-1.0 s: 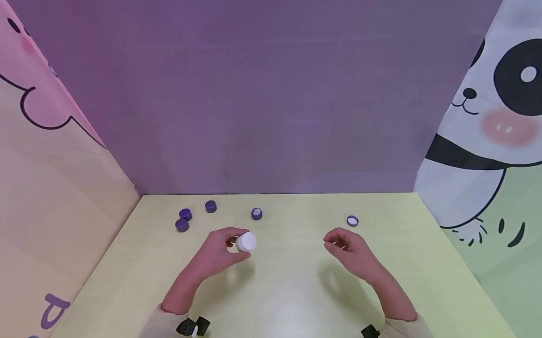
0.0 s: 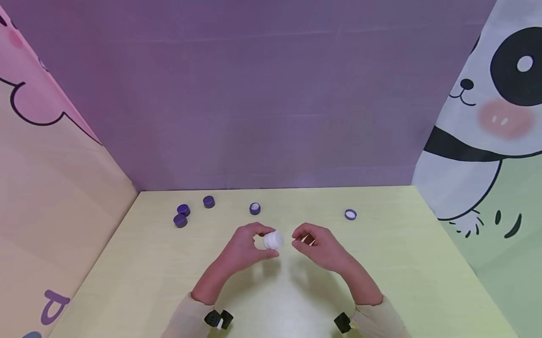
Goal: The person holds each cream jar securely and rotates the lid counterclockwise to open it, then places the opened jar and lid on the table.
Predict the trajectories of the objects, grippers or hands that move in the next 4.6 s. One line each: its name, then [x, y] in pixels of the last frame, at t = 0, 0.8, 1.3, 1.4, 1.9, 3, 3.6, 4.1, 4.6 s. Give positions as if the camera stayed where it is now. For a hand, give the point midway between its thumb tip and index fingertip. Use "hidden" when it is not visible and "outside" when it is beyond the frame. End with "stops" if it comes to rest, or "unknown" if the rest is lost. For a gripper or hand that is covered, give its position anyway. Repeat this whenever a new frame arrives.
white cream jar: [269, 241] [277, 248] [278, 249] [277, 249] [279, 247] [274, 250] [272, 248] [276, 249] [272, 252]
white jar lid: [276, 240] [284, 247] [285, 248] [285, 248] [286, 246] [280, 249] [280, 247] [283, 247] [279, 251]
left hand: [270, 241] [276, 249] [277, 249] [277, 248] [276, 247] [268, 254] stops
right hand: [285, 240] [277, 245] [276, 245] [276, 245] [278, 244] [271, 249] stops

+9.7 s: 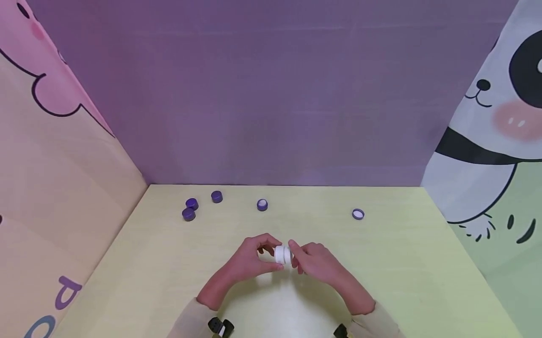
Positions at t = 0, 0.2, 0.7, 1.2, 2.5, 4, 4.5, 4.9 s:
white cream jar: [279, 254] [279, 255] [278, 253] [280, 255] [277, 256] [277, 265] stops
white jar lid: [288, 255] [287, 258] [287, 253] [295, 252] [333, 238] [344, 206] stops
left hand: [275, 254] [274, 254] [275, 253] [276, 255] [273, 255] [274, 264] stops
right hand: [284, 252] [280, 254] [278, 254] [286, 252] [321, 236] [334, 204] stops

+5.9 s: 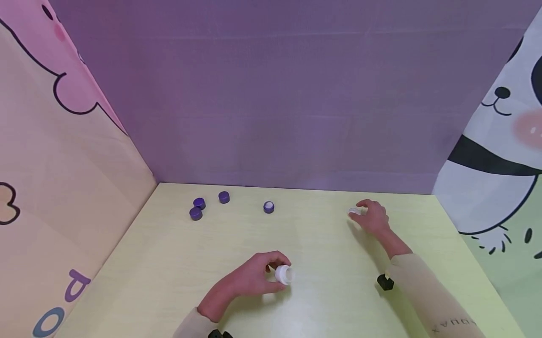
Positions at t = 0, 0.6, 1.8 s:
white cream jar: [285, 274] [281, 273] [259, 227]
left hand: [280, 275] [277, 272] [255, 228]
right hand: [344, 207] [332, 219] [318, 250]

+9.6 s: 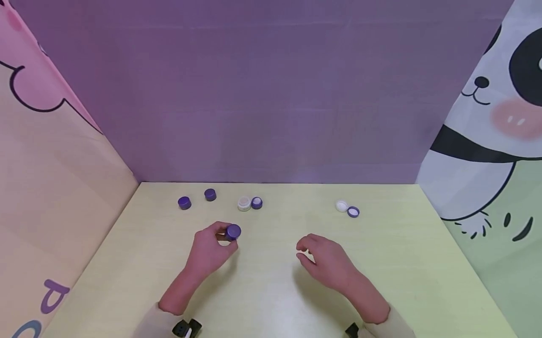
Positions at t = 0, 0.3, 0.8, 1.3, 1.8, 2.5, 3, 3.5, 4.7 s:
purple cream jar with lid: [233, 232] [243, 238] [254, 245] [258, 249] [267, 248] [273, 246] [277, 247] stops
left hand: [229, 233] [238, 238] [250, 247] [252, 250] [262, 251] [268, 250] stops
right hand: [291, 252] [284, 244] [276, 245] [274, 248] [272, 245] [271, 245] [272, 245] [271, 246] [278, 251]

